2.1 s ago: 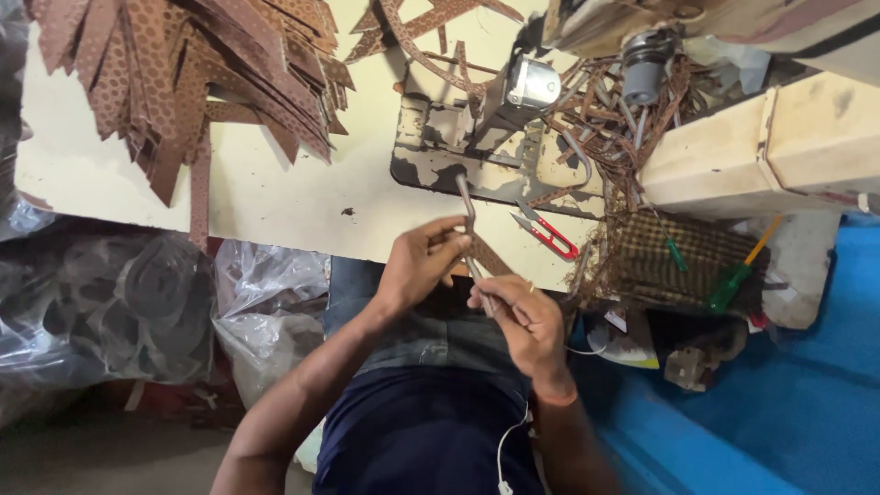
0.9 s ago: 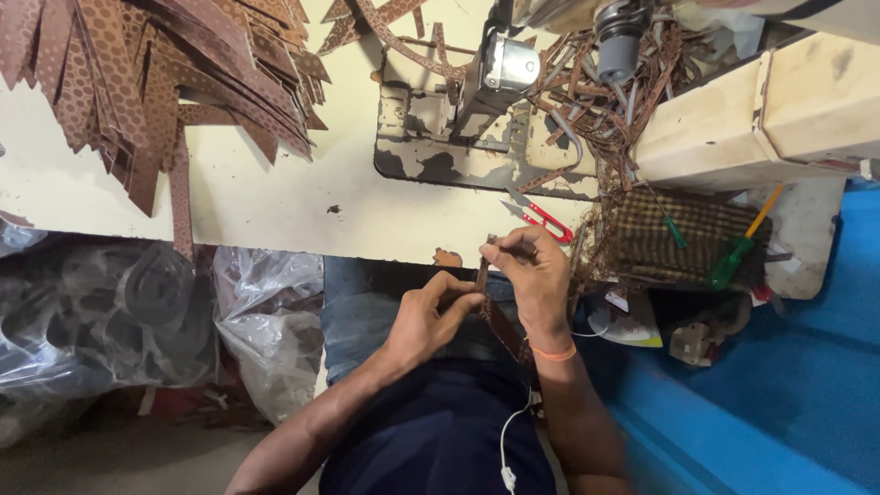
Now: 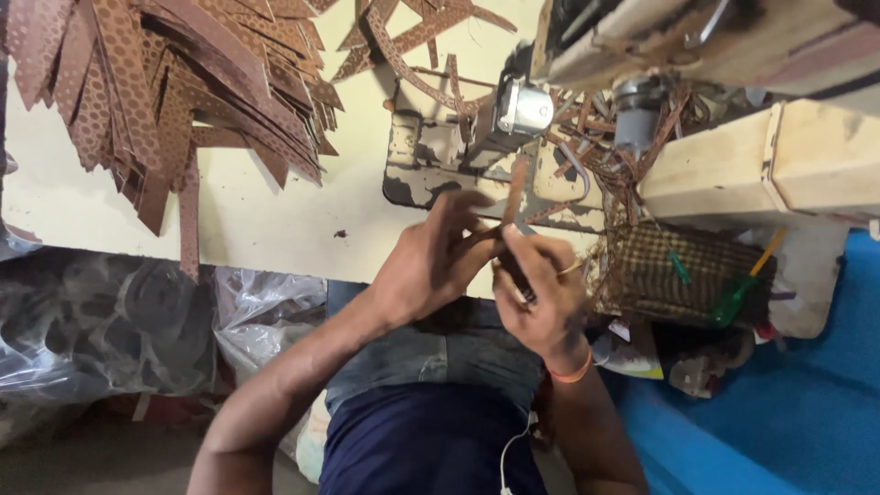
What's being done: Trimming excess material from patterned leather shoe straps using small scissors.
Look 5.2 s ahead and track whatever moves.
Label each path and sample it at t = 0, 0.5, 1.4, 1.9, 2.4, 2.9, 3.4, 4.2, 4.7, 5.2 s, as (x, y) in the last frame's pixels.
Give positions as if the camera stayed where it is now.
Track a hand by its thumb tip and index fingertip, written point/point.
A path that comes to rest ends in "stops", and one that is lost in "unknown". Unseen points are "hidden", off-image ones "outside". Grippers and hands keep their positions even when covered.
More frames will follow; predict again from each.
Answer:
red thread snips: (542, 248) (542, 248) (542, 248) (542, 248) (542, 248) (542, 248) (544, 244) (465, 204) stops
wide dotted brown leather strap: (514, 275) (539, 103) (546, 87) (552, 75) (555, 83) (543, 149) stops
thin brown leather strip: (514, 199) (485, 164) (485, 155) (496, 154) (496, 157) (476, 126) (470, 109) (443, 110) stops
stitched dotted brown leather strap: (410, 76) (410, 76) hidden hidden hidden hidden hidden (421, 150) (411, 181) outside
left hand: (491, 242)/(479, 193) (506, 120)/(489, 101) (501, 105)/(487, 84) (511, 113)/(495, 67) (507, 112)/(494, 64) (503, 171)/(482, 115) (443, 118)/(444, 95) (412, 171)/(415, 151) (384, 208)/(390, 189) (340, 26)/outside
right hand: (499, 264)/(509, 228) (515, 141)/(520, 92) (512, 130)/(528, 82) (525, 107)/(531, 84) (526, 111)/(537, 86) (616, 176)/(632, 161) (548, 240)/(547, 255) (472, 172)/(455, 192) (472, 177)/(447, 188) (463, 215)/(471, 204)

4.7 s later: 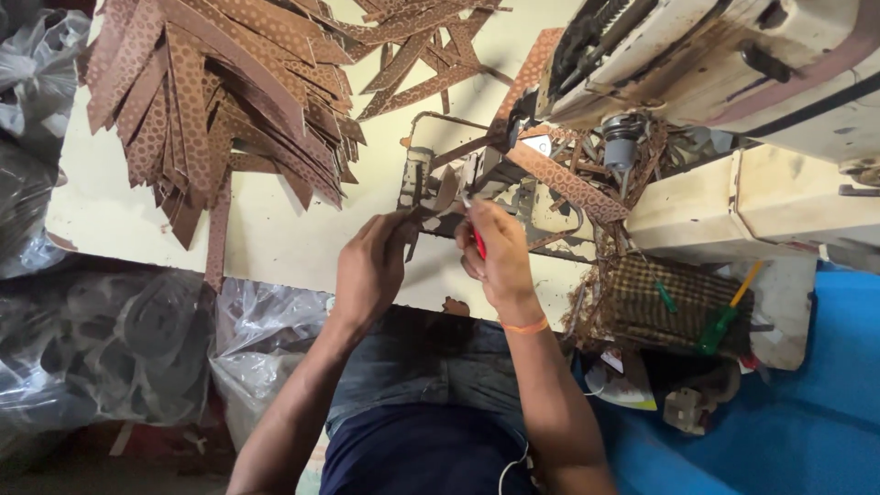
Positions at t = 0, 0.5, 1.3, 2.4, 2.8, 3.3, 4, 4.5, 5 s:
red thread snips: (476, 234) (477, 229) (489, 243) (489, 243) (489, 243) (489, 243) (446, 291) (449, 289) (459, 283)
wide dotted brown leather strap: (564, 182) (564, 182) (464, 59) (487, 29) (430, 127) stops
thin brown leather strip: (461, 150) (461, 150) (523, 80) (500, 81) (466, 118) stops
thin brown leather strip: hidden (555, 234) (555, 234) (555, 234) (546, 231) (455, 285) (455, 264) stops
stitched dotted brown leather strap: (424, 212) (392, 13) hidden hidden hidden hidden hidden hidden hidden
left hand: (407, 230)/(412, 213) (388, 78)/(384, 36) (504, 164)/(509, 139) (500, 53)/(503, 82) (461, 207)/(469, 205) (435, 297)/(439, 302) (418, 282)/(407, 301) (414, 286)/(407, 300) (412, 291)/(405, 307)
right hand: (484, 207)/(462, 215) (474, 241)/(481, 232) (545, 183)/(541, 127) outside (588, 229)/(584, 216) (478, 280)/(481, 275) (455, 295)/(460, 293) (451, 296)/(457, 296) (446, 300)/(451, 300)

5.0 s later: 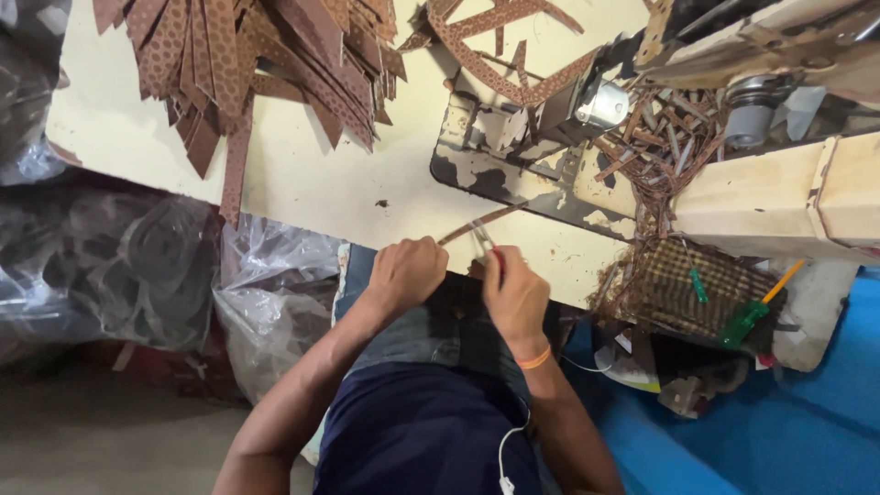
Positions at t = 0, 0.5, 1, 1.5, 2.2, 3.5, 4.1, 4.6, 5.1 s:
red thread snips: (487, 245) (554, 218) (561, 228) stops
wide dotted brown leather strap: hidden hidden hidden (499, 232) (557, 276) (544, 336) (553, 341) (569, 267) (640, 110)
thin brown leather strip: (478, 223) (467, 219) (490, 225) (516, 233) (505, 270) (520, 278) (524, 273) (552, 208) (567, 132)
left hand: (438, 248)/(428, 264) (445, 261)/(434, 271) outside (431, 212)/(440, 203) (501, 246)/(502, 238) (503, 309)/(500, 296) (510, 310)/(504, 294) (530, 245)/(524, 215) (577, 109)/(569, 88)
right hand: (476, 260)/(481, 261) (525, 236)/(546, 224) (497, 252)/(489, 242) (516, 264)/(511, 256) (517, 323)/(511, 311) (523, 282)/(539, 268) (533, 267)/(555, 253) (538, 266)/(558, 233) (579, 132)/(607, 90)

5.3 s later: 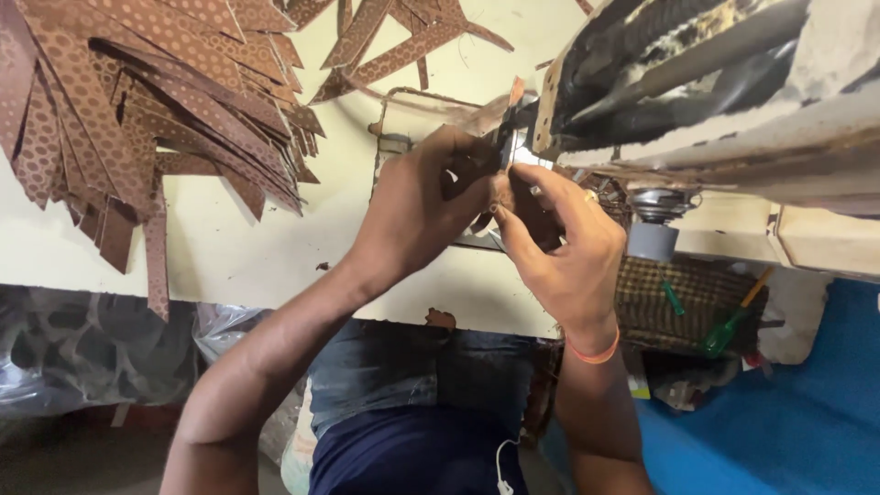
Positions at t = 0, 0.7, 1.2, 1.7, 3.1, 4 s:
red thread snips: (528, 268) (528, 268) (509, 271) (479, 268) (465, 211) (462, 234)
wide dotted brown leather strap: hidden hidden hidden (301, 228) (280, 266) hidden
wide dotted brown leather strap: (539, 220) (553, 212) (550, 293) (550, 293) (550, 293) (566, 261)
thin brown leather strip: (492, 206) (491, 205) (436, 157) (436, 157) (436, 157) hidden
left hand: (497, 183)/(485, 157) (493, 188)/(492, 132) (437, 218)/(409, 177) (401, 236)/(400, 223) (357, 254)/(355, 245) (474, 159)/(488, 175)
right hand: (504, 209)/(524, 167) (531, 197)/(549, 175) (507, 290)/(526, 268) (488, 263)/(465, 266) (475, 244)/(448, 264) (484, 287)/(498, 261)

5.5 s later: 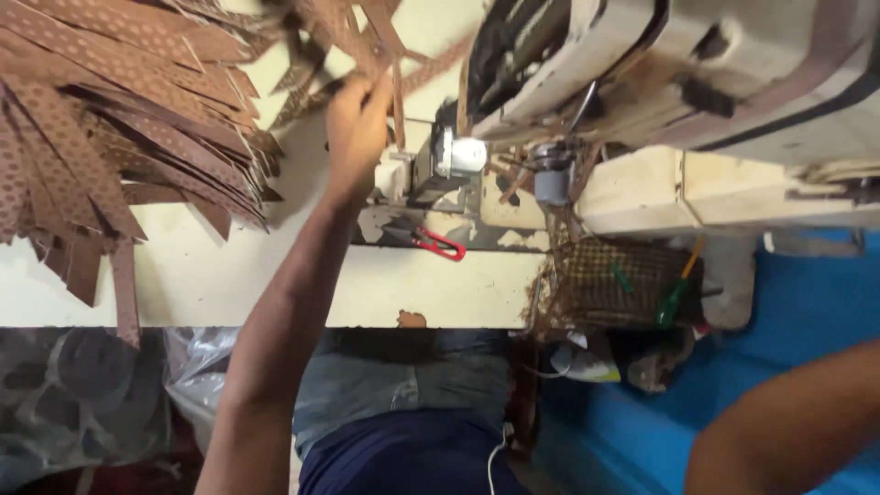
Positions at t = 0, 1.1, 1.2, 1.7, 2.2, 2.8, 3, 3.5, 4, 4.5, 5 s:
red thread snips: (429, 241) (429, 241) (429, 241) (429, 241) (429, 241) (429, 241) (429, 241) (442, 243) (411, 299) (397, 317) (398, 315)
wide dotted brown leather strap: (355, 41) (336, 151) stops
thin brown leather strip: (399, 110) (388, 142) stops
thin brown leather strip: hidden (477, 204) (502, 221) (460, 320) (433, 331) (412, 339) (413, 331) (365, 303) (366, 293) (362, 295) (360, 298)
left hand: (392, 84)/(395, 105) (432, 338)/(433, 327) (421, 338)/(424, 322) (426, 353)/(441, 333) (417, 367)/(422, 346) (385, 369)/(404, 352) (376, 358)/(392, 344) (344, 313)/(335, 308) stops
right hand: (847, 243)/(873, 222) (479, 211)/(479, 204) (482, 248)/(481, 245) (453, 338)/(451, 334) (431, 364)/(427, 351) (534, 302)/(536, 300) (472, 359)/(469, 362) (430, 271)/(434, 252) (395, 335)/(407, 339) (391, 342)/(405, 348) (391, 341)/(403, 347)

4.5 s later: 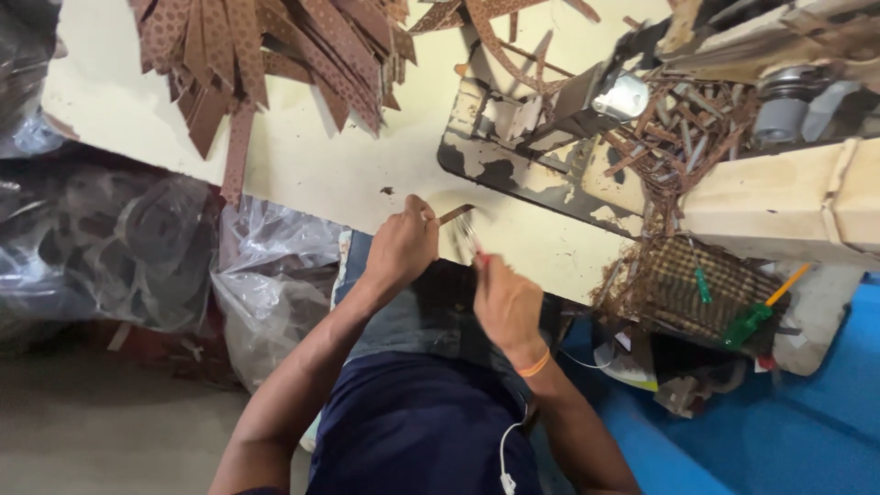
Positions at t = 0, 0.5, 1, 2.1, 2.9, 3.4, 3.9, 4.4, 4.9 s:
red thread snips: (474, 247) (478, 244) (474, 244) (534, 231) (534, 231) (534, 231) (534, 231) (534, 231) hidden
thin brown leather strip: (457, 212) (454, 213) (456, 211) (441, 220) (454, 220) (456, 243) (477, 214) (570, 223) (552, 185)
wide dotted brown leather strap: hidden hidden hidden hidden hidden hidden outside outside (601, 277)
left hand: (433, 220)/(422, 213) (432, 219)/(422, 212) (433, 220)/(423, 211) (430, 222)/(420, 213) (428, 226)/(417, 218) (445, 223)/(444, 220) outside outside (538, 222)/(540, 206)
right hand: (480, 260)/(490, 271) (479, 260)/(487, 270) (480, 261)/(486, 267) (460, 232)/(450, 218) (489, 214)/(486, 219) (469, 256)/(468, 242) (487, 258)/(481, 248) (564, 256)/(558, 245) (545, 232)/(535, 213)

